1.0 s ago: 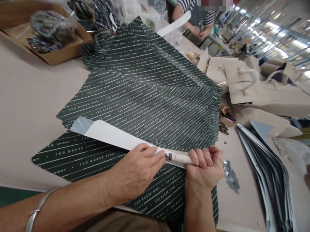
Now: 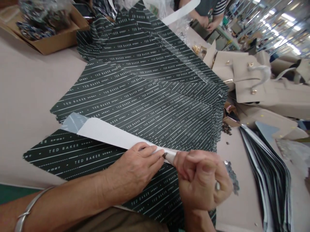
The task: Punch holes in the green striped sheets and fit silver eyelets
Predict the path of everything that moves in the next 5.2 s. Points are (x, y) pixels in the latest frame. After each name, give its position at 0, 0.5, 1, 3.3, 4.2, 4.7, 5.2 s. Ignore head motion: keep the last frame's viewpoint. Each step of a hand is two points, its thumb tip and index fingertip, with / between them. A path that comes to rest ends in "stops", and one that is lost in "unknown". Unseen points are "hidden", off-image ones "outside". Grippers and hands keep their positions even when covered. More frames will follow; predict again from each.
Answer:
white-wrapped punch tool: (182, 163) (170, 136) (186, 152) (211, 175) stops
green striped sheet with white strip: (124, 166) (133, 171) (135, 171) hidden hidden hidden hidden
green striped sheet with white strip: hidden hidden hidden (156, 105) (152, 118) (142, 121) (131, 171)
small dark metal fastener: hidden hidden hidden hidden hidden (238, 141) (195, 162)
left hand: (159, 168)/(165, 161) (156, 167)/(160, 164) (157, 168)/(157, 165) unknown
right hand: (208, 161)/(191, 160) (148, 122)/(140, 135) (211, 135)/(192, 143) (234, 145)/(231, 144) (228, 145)/(221, 145) (238, 144)/(232, 142) (198, 167)/(194, 163)

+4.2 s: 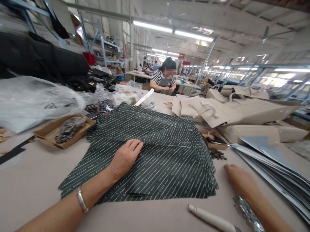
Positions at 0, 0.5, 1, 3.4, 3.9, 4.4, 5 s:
green striped sheet with white strip: (143, 169) (133, 176) outside hidden hidden (147, 230) (149, 228)
small dark metal fastener: hidden (228, 164) (168, 202) hidden hidden hidden hidden
left hand: (138, 150)/(143, 145) (137, 154)/(138, 156) (136, 202)/(131, 201) unknown
right hand: (231, 172)/(225, 174) (229, 168)/(226, 167) (169, 206)/(169, 204) outside outside outside outside

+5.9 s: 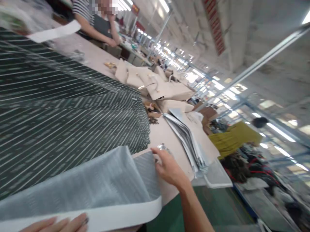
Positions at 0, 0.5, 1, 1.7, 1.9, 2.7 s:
white-wrapped punch tool: (156, 157) (165, 144) (163, 175) (134, 195) (134, 198) (135, 213)
green striped sheet with white strip: hidden hidden (77, 208) (60, 217) (57, 219) (56, 217)
right hand: (160, 164)/(151, 149) (172, 156)/(165, 153) (154, 187)/(157, 175) (135, 176)/(130, 182) (134, 178)/(127, 185) (107, 209)/(96, 219)

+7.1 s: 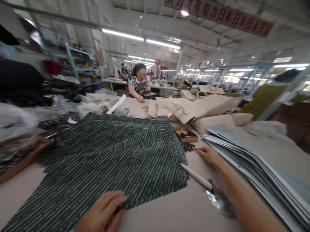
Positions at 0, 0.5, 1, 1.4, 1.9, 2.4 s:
green striped sheet with white strip: (109, 174) (109, 174) (98, 188) outside outside outside
small dark metal fastener: hidden hidden (201, 156) (205, 191) outside outside
left hand: (115, 210)/(124, 198) (110, 160)/(112, 151) (109, 163)/(111, 160) (106, 183)/(105, 186) outside outside
right hand: (196, 150)/(196, 151) (193, 149)/(193, 151) (200, 156)/(201, 156) (204, 195)/(205, 190) outside outside

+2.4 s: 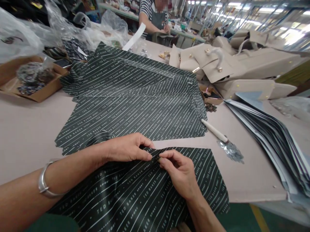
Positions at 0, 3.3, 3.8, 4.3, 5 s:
green striped sheet with white strip: (143, 187) hidden hidden (157, 168) (126, 164)
small silver eyelet washer: hidden hidden (221, 149) (219, 147) (153, 151)
right hand: (161, 159)/(158, 160) (228, 154)/(219, 149) (224, 153)/(220, 154) (223, 146)/(216, 149) (159, 154)/(156, 152)

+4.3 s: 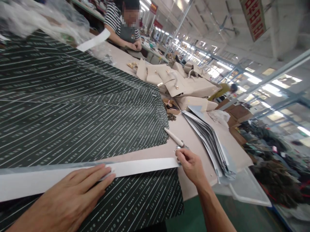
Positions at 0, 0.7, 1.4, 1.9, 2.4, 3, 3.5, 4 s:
white-wrapped punch tool: (174, 137) (174, 137) (174, 137) (167, 131) (176, 149) (136, 165) (134, 165) hidden
green striped sheet with white strip: (111, 193) (70, 201) (62, 205) (75, 202) (88, 199) (64, 205) (58, 208) (55, 206)
small silver eyelet washer: (177, 153) (111, 171) (111, 171) hidden hidden (109, 172) stops
left hand: (92, 189)/(117, 178) (101, 190)/(113, 178) (102, 189)/(115, 176) unknown
right hand: (180, 152)/(175, 156) (118, 174)/(115, 171) (146, 145)/(141, 139) (170, 136)/(168, 132) (189, 142)/(189, 140) (152, 143)/(147, 147) (146, 143)/(136, 148) unknown

